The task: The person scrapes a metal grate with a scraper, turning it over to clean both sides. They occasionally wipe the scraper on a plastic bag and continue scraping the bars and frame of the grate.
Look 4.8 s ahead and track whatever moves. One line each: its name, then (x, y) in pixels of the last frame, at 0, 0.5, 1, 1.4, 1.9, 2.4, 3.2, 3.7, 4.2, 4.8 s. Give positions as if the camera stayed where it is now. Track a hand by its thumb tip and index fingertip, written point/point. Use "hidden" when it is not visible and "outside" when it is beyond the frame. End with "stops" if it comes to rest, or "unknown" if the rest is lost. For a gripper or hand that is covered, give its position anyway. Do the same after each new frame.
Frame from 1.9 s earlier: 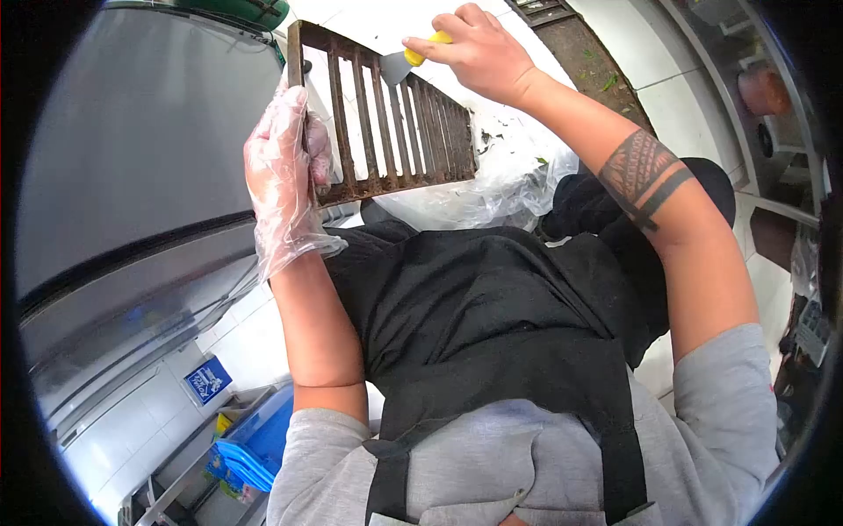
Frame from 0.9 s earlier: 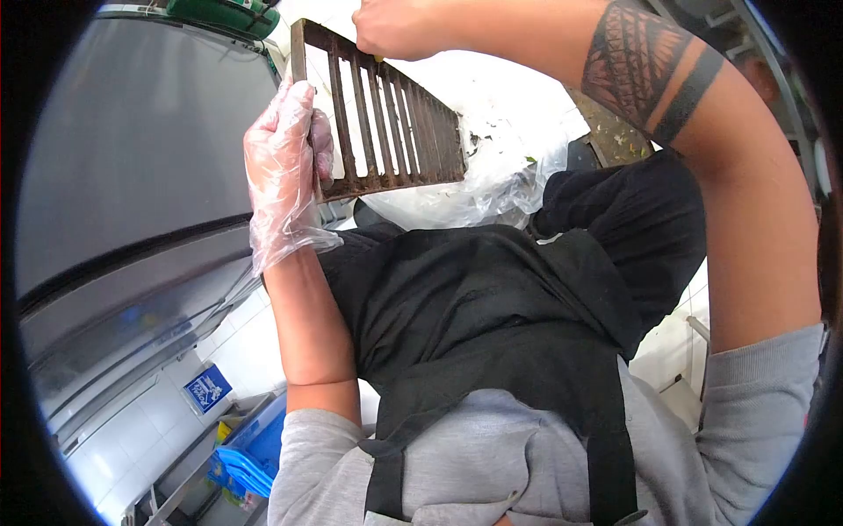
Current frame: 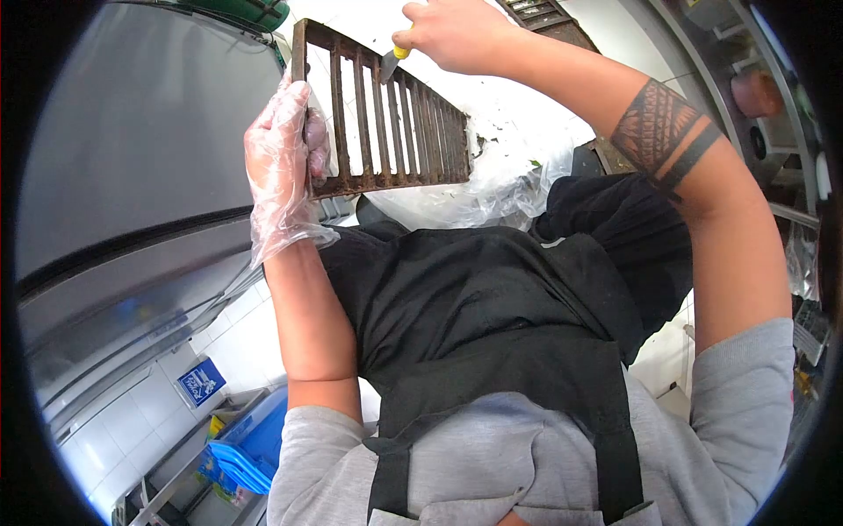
yellow-handled scraper: (399, 54) (400, 53) (436, 54) (430, 79) (417, 76) (414, 71) (411, 68) (404, 48) (410, 70) (405, 52)
left hand: (303, 82)/(308, 70) (318, 76)/(329, 70) (308, 80)/(314, 73) (303, 79)/(309, 66) (300, 85)/(312, 79) (293, 81)/(306, 91) (294, 88)/(307, 89) (296, 86)/(310, 90) (300, 87)/(308, 80) (302, 84)/(318, 83)
right hand: (423, 46)/(423, 42) (413, 41)/(424, 39) (457, 61)/(436, 46) (445, 93)/(447, 79) (436, 86)/(426, 72) (431, 74)/(420, 63) (429, 69)/(414, 57) (423, 46)/(413, 41) (425, 73)/(421, 61) (418, 54)/(418, 52)

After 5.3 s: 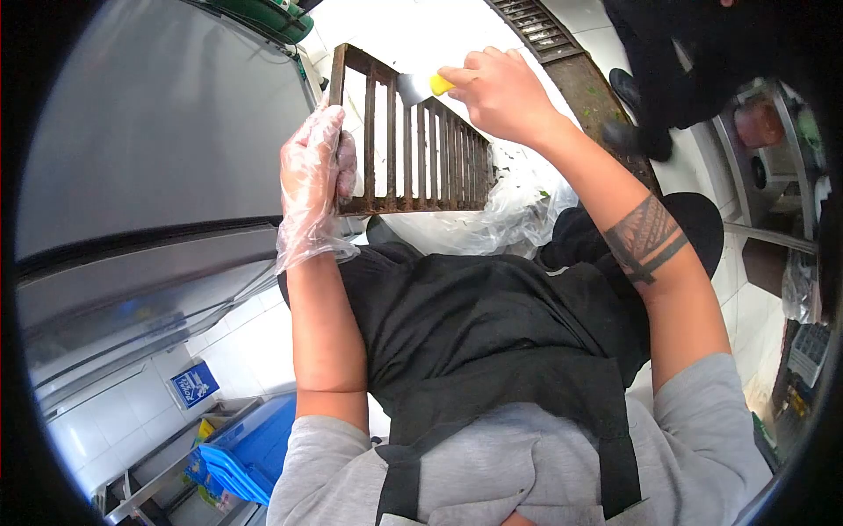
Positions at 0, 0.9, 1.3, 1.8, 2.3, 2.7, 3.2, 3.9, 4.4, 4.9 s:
rusty metal grate: (410, 142) (399, 147) (394, 144) (412, 164) (436, 161) (434, 159) (425, 159) (428, 161) (438, 167) (435, 165)
yellow-handled scraper: (440, 84) (403, 95) (436, 101) (441, 160) (455, 147) (465, 152) (445, 157) (455, 173) (446, 155) (450, 158)
left hand: (338, 109)/(352, 109) (346, 112)/(349, 98) (348, 115)/(357, 97) (384, 150)/(378, 114) (407, 148)/(398, 112) (407, 144)/(402, 110) (404, 143)/(395, 109) (402, 146)/(395, 114) (415, 150)/(406, 118) (404, 152)/(392, 122)
right hand: (460, 92)/(449, 76) (417, 103)/(422, 100) (429, 120)/(438, 120) (420, 132)/(425, 152) (445, 110)/(446, 138) (455, 130)/(457, 149) (432, 133)/(435, 157) (436, 155)/(441, 181) (434, 130)/(441, 152) (439, 136)/(444, 147)

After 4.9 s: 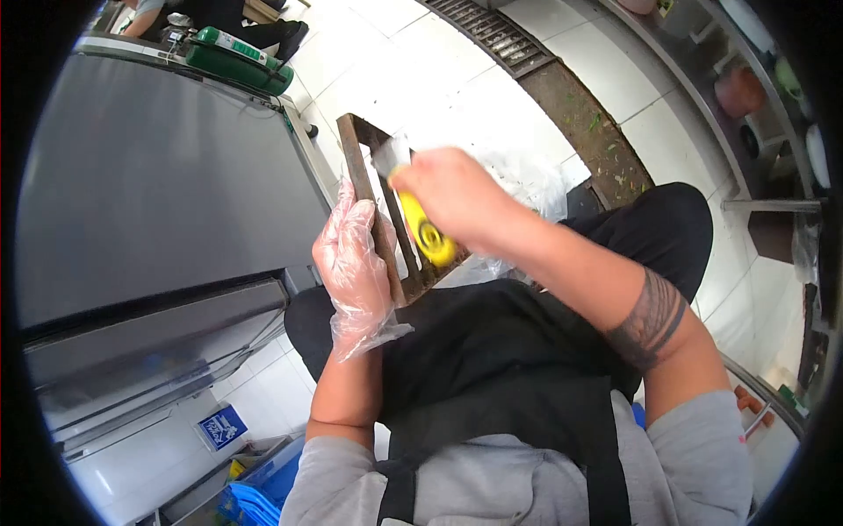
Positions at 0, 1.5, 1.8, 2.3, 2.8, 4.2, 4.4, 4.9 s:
yellow-handled scraper: (410, 204) (389, 163) (384, 158) (376, 130) (374, 131) (362, 114) (375, 101) (381, 95)
left hand: (363, 208)/(353, 178) (346, 199)/(347, 170) (346, 197)/(344, 169) (338, 196)/(342, 169) (331, 192)/(337, 163) (325, 192)/(341, 165) (329, 192)/(347, 177) (335, 194)/(347, 165)
right hand: (394, 187)/(405, 194) (376, 158)/(400, 167) (376, 160)/(400, 167) (382, 139)/(389, 131) (414, 129)/(388, 123) (407, 113)/(391, 108) (388, 108)/(387, 96) (391, 97)/(401, 93)

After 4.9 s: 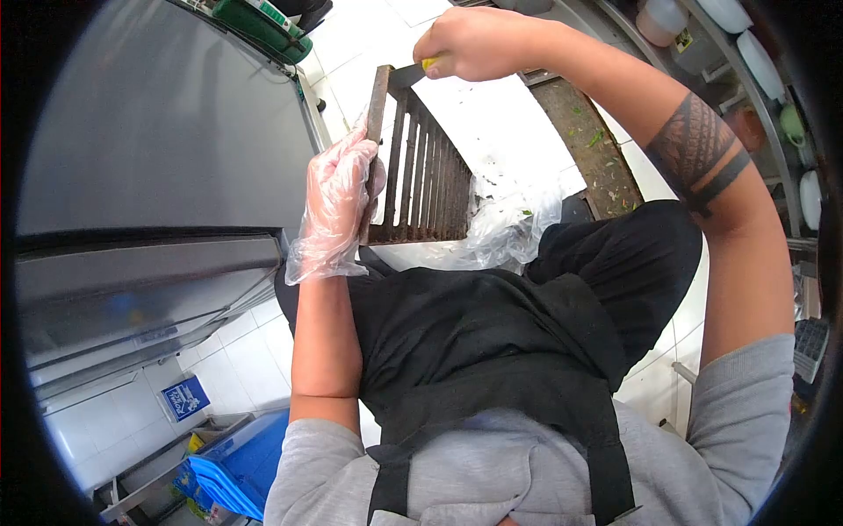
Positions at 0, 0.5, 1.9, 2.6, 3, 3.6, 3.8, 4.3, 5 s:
rusty metal grate: (419, 168) (413, 168) (412, 170) (395, 165) (403, 173) (410, 168) (414, 162) (408, 159) (394, 185)
yellow-handled scraper: (425, 66) (414, 87) (464, 148) (446, 224) (385, 252) (385, 213) (389, 180) (383, 167) (379, 115)
left hand: (369, 144)/(380, 124) (359, 141)/(378, 134) (363, 144)/(372, 122) (314, 120)/(359, 119) (309, 121)/(350, 116) (335, 135)/(351, 117) (342, 136)/(356, 119) (343, 141)/(360, 120) (336, 141)/(357, 121)
right hand: (436, 69)/(443, 69) (434, 90)/(432, 86) (476, 157)/(472, 150) (455, 227)/(443, 224) (391, 264)/(379, 239) (393, 228)/(387, 216) (389, 192)/(379, 191) (389, 179)/(386, 192) (383, 123)/(383, 144)

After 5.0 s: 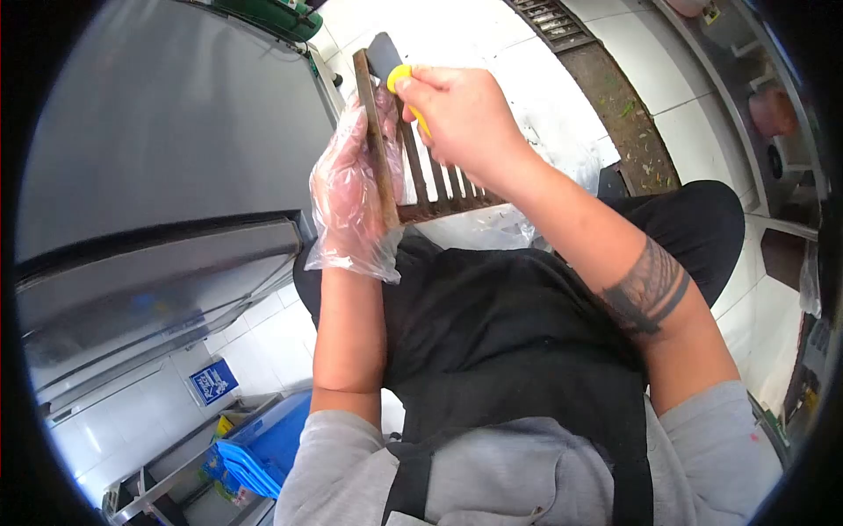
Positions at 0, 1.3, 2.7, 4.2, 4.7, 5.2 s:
rusty metal grate: (421, 158) (445, 138) (455, 136) (445, 149) (432, 147) (423, 144)
yellow-handled scraper: (399, 79) (417, 196) (427, 169) (409, 89) (498, 225) (486, 210)
left hand: (351, 111)/(374, 89) (307, 107)/(373, 82) (356, 100)/(392, 84) (409, 123)/(379, 84) (378, 148)/(351, 88) (362, 149)/(341, 73)
right hand: (404, 87)/(406, 111) (427, 211)/(418, 196) (447, 205)/(438, 180) (417, 100)/(412, 93) (509, 245)/(497, 215) (505, 226)/(492, 202)

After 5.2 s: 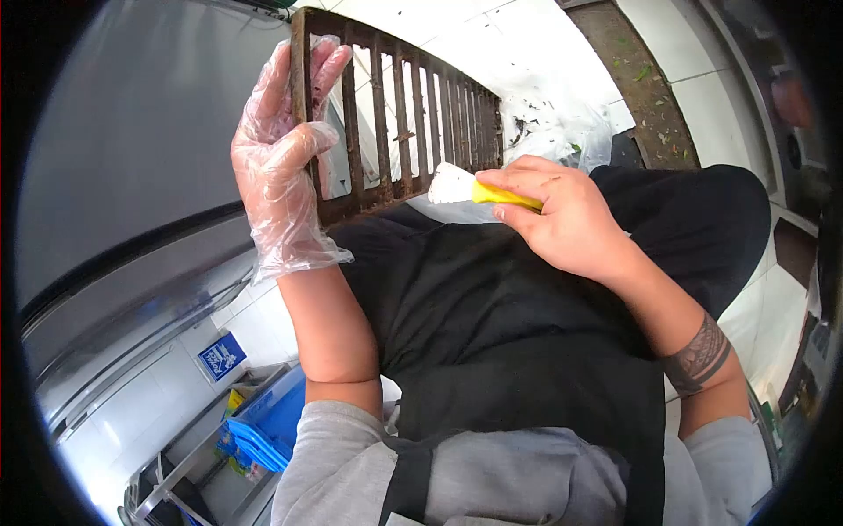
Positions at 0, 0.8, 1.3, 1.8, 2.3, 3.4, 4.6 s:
rusty metal grate: (400, 118) (376, 98) (394, 103) (379, 86) (395, 84) (391, 84) (386, 85)
yellow-handled scraper: (483, 192) (402, 141) (422, 165) (410, 145) (408, 141) (421, 154) (408, 136)
left hand: (322, 132)/(293, 43) (287, 94)/(284, 43) (291, 105)/(283, 53) (294, 73)/(288, 26) (282, 80)/(286, 32) (283, 80)/(282, 36) (281, 79)/(280, 36)
right hand: (506, 212)/(490, 182) (432, 160)/(434, 156) (448, 183)/(434, 170) (426, 156)/(411, 133) (424, 151)/(402, 132) (428, 162)/(420, 147) (426, 140)/(410, 123)

